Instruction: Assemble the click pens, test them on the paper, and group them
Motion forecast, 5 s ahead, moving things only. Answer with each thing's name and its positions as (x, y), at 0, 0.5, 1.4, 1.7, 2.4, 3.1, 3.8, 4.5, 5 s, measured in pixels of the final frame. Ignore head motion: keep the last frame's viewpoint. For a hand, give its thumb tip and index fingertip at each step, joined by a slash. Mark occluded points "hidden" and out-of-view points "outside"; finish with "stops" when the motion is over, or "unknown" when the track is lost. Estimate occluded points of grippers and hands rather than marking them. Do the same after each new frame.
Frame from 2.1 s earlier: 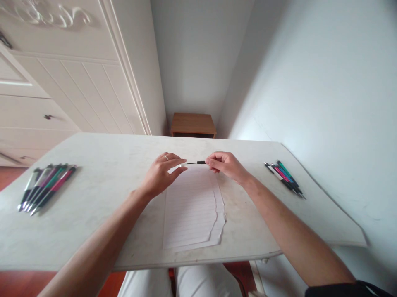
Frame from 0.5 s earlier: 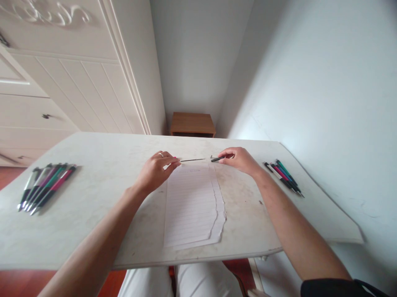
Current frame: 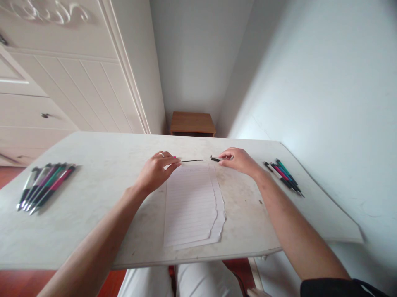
thin ink refill: (192, 161) (194, 164) (185, 164) stops
left hand: (180, 163)/(182, 162) (182, 165)/(185, 165) (174, 164)/(174, 164) (174, 166)/(173, 165) (160, 151)/(160, 157) (165, 158)/(167, 156) (167, 155)/(172, 156) stops
right hand: (220, 163)/(218, 159) (203, 168)/(201, 165) (214, 164)/(213, 165) (212, 166)/(210, 166) (224, 146)/(222, 149) (213, 155)/(211, 157) (190, 160)/(184, 161) (183, 164)/(179, 166) (183, 162)/(182, 166)

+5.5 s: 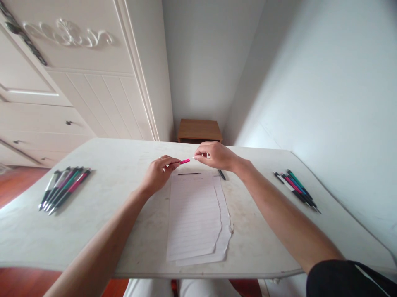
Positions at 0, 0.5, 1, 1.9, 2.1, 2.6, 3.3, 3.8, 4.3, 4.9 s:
pink pen barrel: (182, 162) (183, 160) (183, 161) (180, 160) (175, 156) (177, 166) (184, 168) stops
left hand: (178, 163)/(182, 163) (180, 163)/(184, 162) (180, 163)/(183, 162) (179, 161)/(182, 161) (175, 158)/(177, 159) (175, 165)/(178, 166) (182, 171)/(183, 171) (180, 173)/(182, 175) (182, 171)/(182, 173) (185, 171)/(185, 174)
right hand: (195, 157)/(196, 161) (195, 157)/(194, 160) (192, 158)/(191, 160) (203, 153)/(203, 153) (213, 153)/(213, 153) (213, 160)/(210, 157) (218, 165)/(217, 164) (223, 176)/(226, 177) (222, 176)/(222, 172) (218, 173)/(215, 175)

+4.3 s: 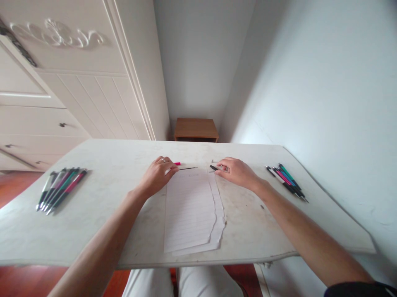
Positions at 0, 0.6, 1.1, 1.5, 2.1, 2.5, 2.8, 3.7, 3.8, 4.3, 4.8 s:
thin ink refill: (185, 168) (190, 169) (195, 169) (196, 171) (196, 171) (201, 175) (201, 174) (192, 166) (192, 167) (195, 169) (195, 168)
left hand: (178, 168)/(178, 171) (181, 169)/(181, 171) (185, 170)/(185, 173) (185, 171)/(185, 174) (186, 171)/(185, 174) (191, 175)/(191, 179) (191, 174)/(190, 178) (183, 167)/(184, 170) stops
right hand: (217, 172)/(216, 169) (213, 169)/(210, 171) (212, 169)/(207, 168) (211, 170)/(205, 168) (212, 171)/(206, 168) (209, 175)/(202, 172) (209, 175)/(202, 170) (219, 171)/(219, 173) (220, 168)/(219, 169) (216, 168)/(214, 167) (216, 166)/(214, 166)

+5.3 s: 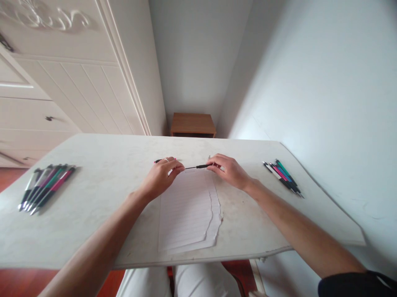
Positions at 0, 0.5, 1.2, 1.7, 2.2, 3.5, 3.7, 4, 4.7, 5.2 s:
pink pen barrel: (159, 161) (159, 161) (159, 161) (164, 162) (167, 162) (179, 162) (182, 164) (186, 166) stops
thin ink refill: (192, 167) (190, 170) (190, 170) (192, 161) (194, 159) (194, 161) (194, 163) hidden hidden hidden
left hand: (183, 167)/(184, 171) (188, 169)/(187, 167) (190, 170)/(186, 169) (185, 162)/(181, 159) (168, 161)/(170, 162) (178, 162)/(179, 162) (181, 165)/(183, 164) (184, 167)/(186, 167) stops

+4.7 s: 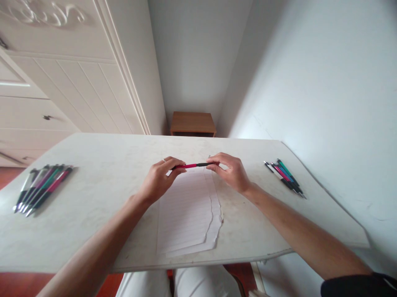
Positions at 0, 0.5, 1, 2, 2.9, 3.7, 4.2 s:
left hand: (185, 168)/(186, 167) (185, 167)/(185, 167) (184, 167)/(185, 169) (183, 166)/(184, 166) (185, 168)/(185, 168) (182, 160)/(184, 160) (186, 166)/(182, 155)
right hand: (207, 166)/(205, 164) (206, 167)/(205, 167) (206, 166)/(205, 169) (206, 169)/(207, 160) (206, 168)/(204, 159) (210, 162)/(210, 170) (212, 160)/(213, 170)

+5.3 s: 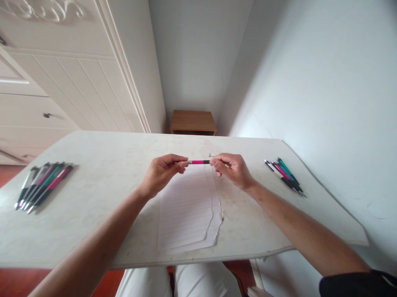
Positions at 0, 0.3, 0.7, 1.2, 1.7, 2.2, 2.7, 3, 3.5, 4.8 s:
pink pen barrel: (192, 162) (192, 161) (188, 160) (180, 155) (182, 157) (180, 155) (180, 155) (181, 156) (184, 158) (186, 161)
black pen grip section: (208, 162) (208, 162) (206, 161) (198, 154) (199, 156) (197, 154) (197, 155) (198, 155) (201, 156) (202, 157)
left hand: (188, 164)/(188, 160) (187, 164)/(187, 160) (183, 162)/(184, 158) (178, 157)/(177, 153) (180, 158)/(179, 156) (177, 157)/(176, 154) (177, 157)/(176, 154) (178, 157)/(176, 154) (181, 156)/(180, 161) (185, 165)/(184, 159)
right hand: (211, 162)/(211, 168) (212, 162)/(212, 170) (208, 164)/(208, 164) (214, 156)/(209, 146) (212, 155)/(206, 154) (213, 153)/(212, 150) (210, 155)/(210, 153) stops

